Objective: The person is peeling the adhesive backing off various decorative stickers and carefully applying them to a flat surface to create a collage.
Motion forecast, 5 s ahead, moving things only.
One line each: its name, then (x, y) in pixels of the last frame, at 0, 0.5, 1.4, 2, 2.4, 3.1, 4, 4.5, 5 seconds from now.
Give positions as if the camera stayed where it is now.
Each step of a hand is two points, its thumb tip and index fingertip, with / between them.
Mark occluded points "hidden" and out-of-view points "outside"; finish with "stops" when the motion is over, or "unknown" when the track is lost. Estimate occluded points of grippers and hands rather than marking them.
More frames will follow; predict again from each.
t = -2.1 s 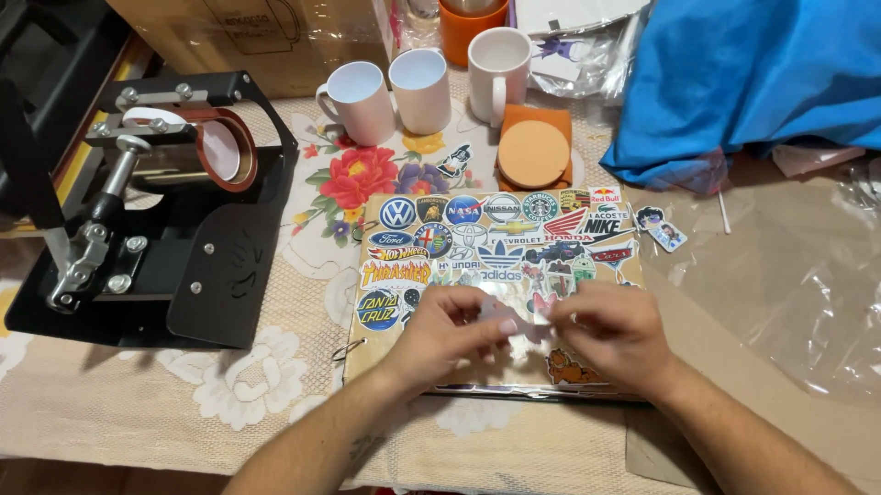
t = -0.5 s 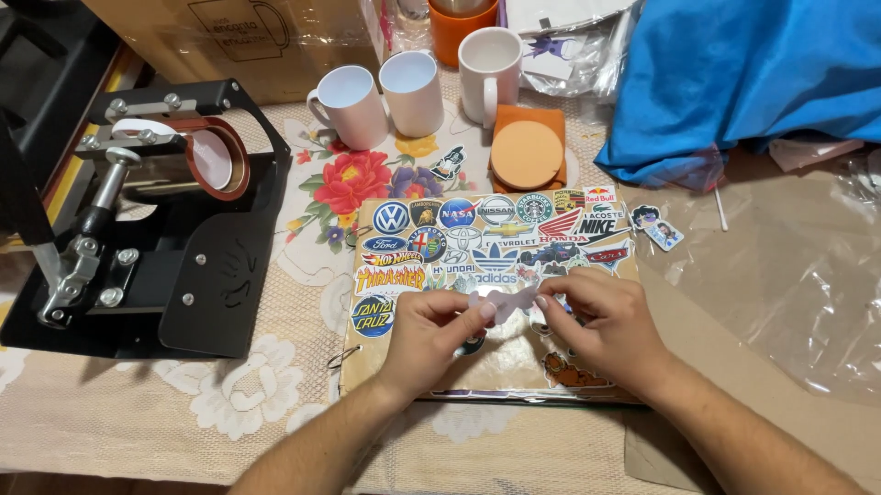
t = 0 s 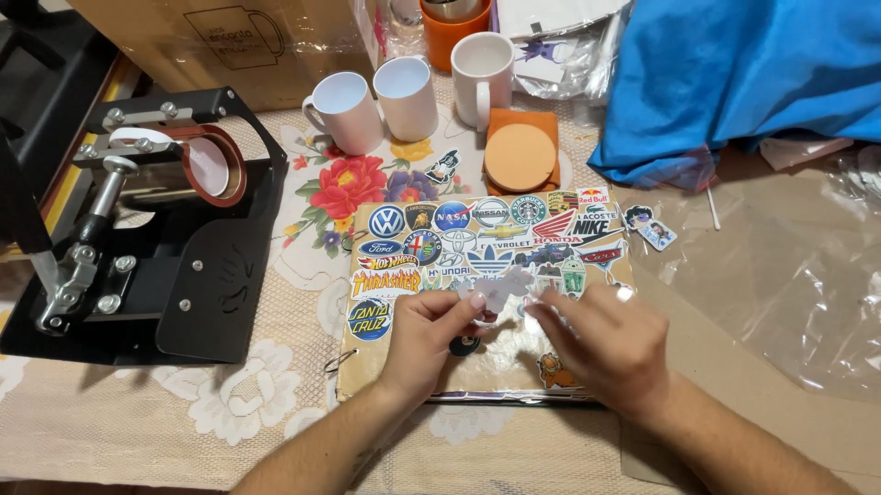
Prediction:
cartoon rabbit sticker: (501, 290) (506, 312) (510, 306) (504, 309) (447, 243) (445, 154) stops
left hand: (487, 297)/(491, 306) (499, 314)/(504, 310) (499, 320)/(506, 315) (499, 312)/(498, 329) (439, 252)/(448, 244) (499, 234)/(500, 199) (546, 279)/(547, 273) (551, 284)/(558, 281) (546, 267)/(543, 272)
right hand: (542, 310)/(539, 298) (525, 321)/(515, 312) (507, 316)/(521, 310) (523, 310)/(526, 309) (562, 279)/(547, 284) (568, 261)/(549, 264) (549, 265)/(528, 275) (554, 256)/(506, 265) (583, 237)/(505, 288)

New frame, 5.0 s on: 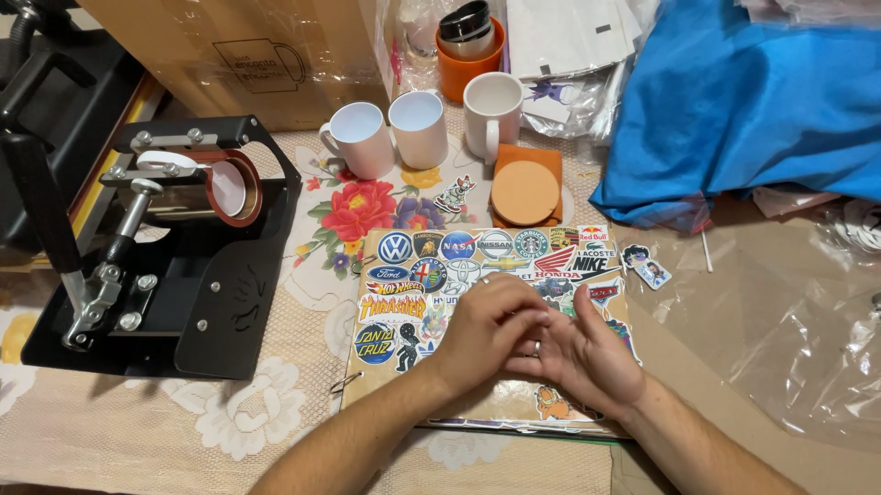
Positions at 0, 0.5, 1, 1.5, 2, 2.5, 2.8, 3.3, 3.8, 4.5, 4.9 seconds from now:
left hand: (544, 309)/(542, 313) (552, 323)/(557, 315) (547, 314)/(553, 310) (533, 291)/(535, 282) (545, 304)/(543, 293) (540, 303)/(560, 298) (545, 314)/(557, 300) (521, 298)/(511, 301) (330, 251)/(328, 256) (367, 200)/(374, 197) (318, 228)/(332, 219)
right hand: (580, 283)/(505, 326) (568, 315)/(501, 364) (582, 298)/(501, 324) (545, 319)/(555, 293) (542, 311)/(530, 309) (551, 302)/(534, 303) (552, 304)/(540, 306) (547, 311)/(529, 295) (542, 307)/(524, 300) (542, 305)/(528, 296) (538, 309)/(522, 304)

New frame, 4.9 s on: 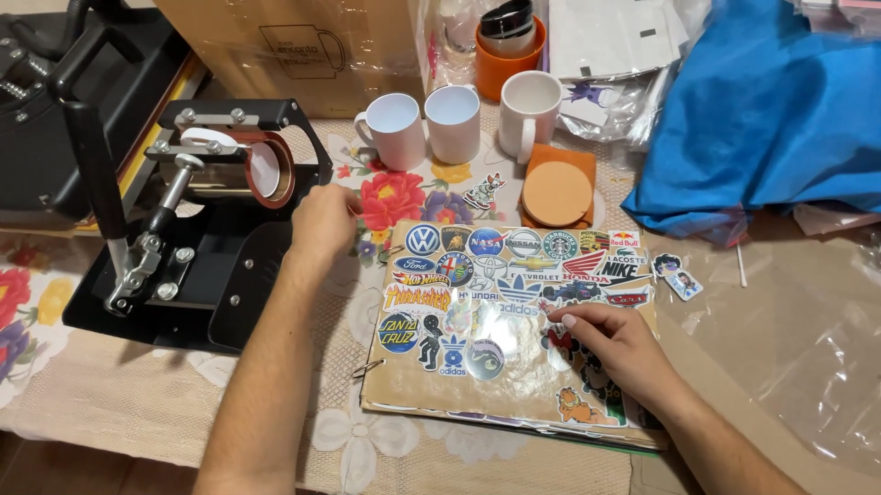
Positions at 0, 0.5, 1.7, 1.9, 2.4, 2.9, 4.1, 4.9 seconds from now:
small stack of cartoon stickers: (482, 194) (489, 191) outside outside outside (847, 407) (519, 373) (631, 264)
clear plastic bag: (818, 366) (818, 366) (818, 366) (818, 354) (810, 363) (811, 382) (552, 331) (635, 238)
left hand: (348, 219)/(361, 210) (498, 207)/(467, 178) (799, 457)/(798, 432) (817, 418)/(817, 388) (810, 452)/(819, 461) (734, 361)/(713, 318) (527, 297)/(548, 282) (559, 288)/(608, 188)
right hand: (567, 315)/(549, 309) (572, 314)/(556, 309) outside outside outside (845, 399)/(828, 397) (591, 346)/(567, 349) (637, 239)/(622, 196)

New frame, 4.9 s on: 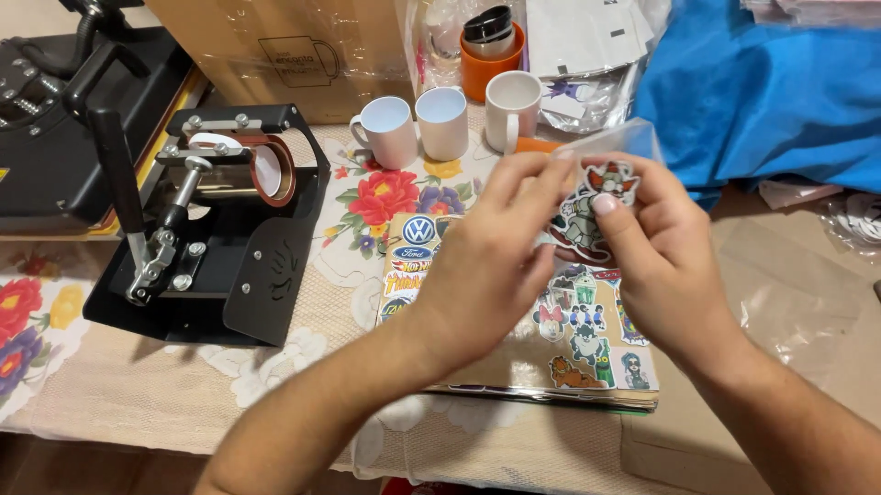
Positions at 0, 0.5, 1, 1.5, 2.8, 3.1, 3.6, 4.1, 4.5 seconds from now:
small stack of cartoon stickers: (592, 213) (564, 247) (543, 252) (522, 260) (461, 181) (497, 179) stops
clear plastic bag: (595, 193) (610, 255) (636, 290) (639, 244) (522, 149) (550, 153) stops
left hand: (536, 247)/(569, 151) (618, 318)/(664, 257) (664, 388)/(667, 352) (509, 289)/(520, 267) (444, 184)/(438, 179) (477, 181)/(461, 165) (529, 367)/(535, 321) (548, 399)/(557, 325) (546, 398)/(557, 327)
right hand: (599, 197)/(586, 162) (569, 219)/(548, 206) (546, 238)/(523, 222) (539, 246)/(507, 220) (577, 163)/(603, 140) (611, 169)/(638, 151) (579, 362)/(573, 336) (575, 383)/(575, 368) (566, 375)/(577, 377)

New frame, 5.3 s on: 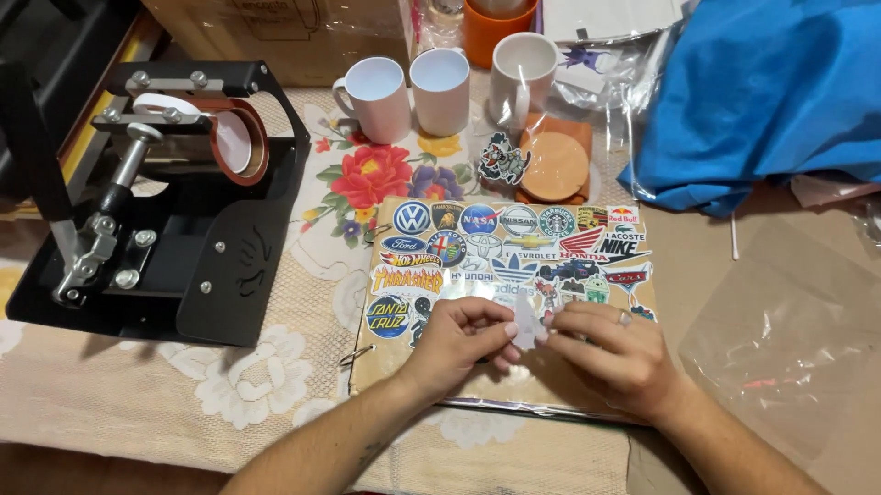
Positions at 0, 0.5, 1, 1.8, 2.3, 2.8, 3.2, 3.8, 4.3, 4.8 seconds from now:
orange Garfield sticker: (526, 322) (512, 329) (533, 334) (532, 335) (538, 336) (530, 333) (540, 338) (528, 332) (522, 328) (556, 337)
left hand: (516, 331)/(522, 323) (517, 333)/(533, 333) (528, 346)/(543, 329) (528, 342)/(543, 334) (526, 347)/(536, 331) (526, 337)/(536, 346) (531, 350)/(541, 343) (518, 334)/(527, 337) (521, 336)/(524, 326) (526, 350)/(539, 333)
right hand: (561, 356)/(549, 339) (538, 342)/(543, 330) (542, 339)/(546, 333) (537, 341)/(549, 327) (541, 336)/(544, 331) (548, 334)/(548, 338) (539, 346)/(546, 338) (576, 323)/(574, 330) (595, 305)/(613, 317) (577, 321)/(553, 327)

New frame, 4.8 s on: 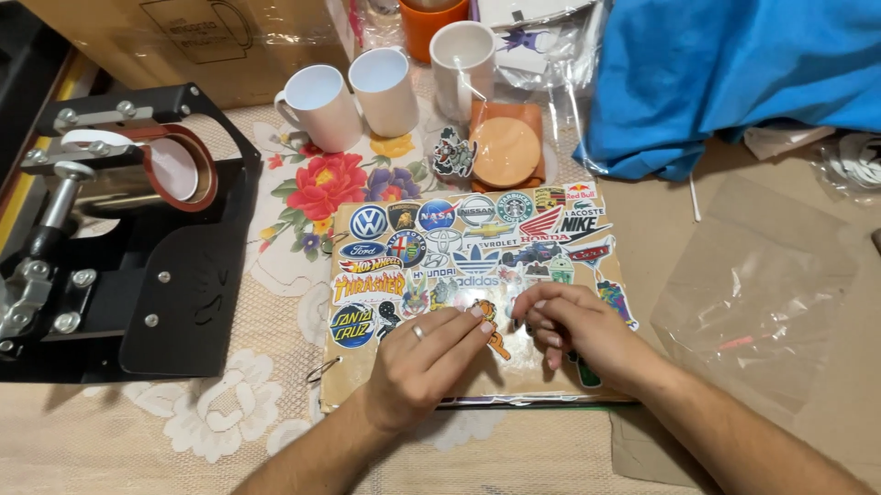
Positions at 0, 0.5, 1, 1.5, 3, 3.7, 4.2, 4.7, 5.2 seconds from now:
orange Garfield sticker: (489, 327) (594, 239) (629, 227) stops
Minnie Mouse sticker: (521, 315) (521, 315) (521, 315) (521, 315) (520, 311) (486, 312) (490, 310) (492, 302) (497, 316)
left hand: (474, 344)/(486, 325) (494, 357)/(504, 324) (472, 318)/(475, 298) (513, 387)/(481, 279) (531, 388)/(512, 270) (481, 313)/(502, 328) (487, 315)/(500, 323) (486, 317)/(492, 305) (489, 322)/(496, 318)
right hand: (537, 308)/(513, 317) (595, 246)/(592, 248) (621, 216)/(622, 219) (535, 317)/(527, 276) (523, 309)/(527, 301) (515, 323)/(505, 310) (508, 323)/(506, 313) (503, 317)/(508, 307) (507, 318)/(507, 317)

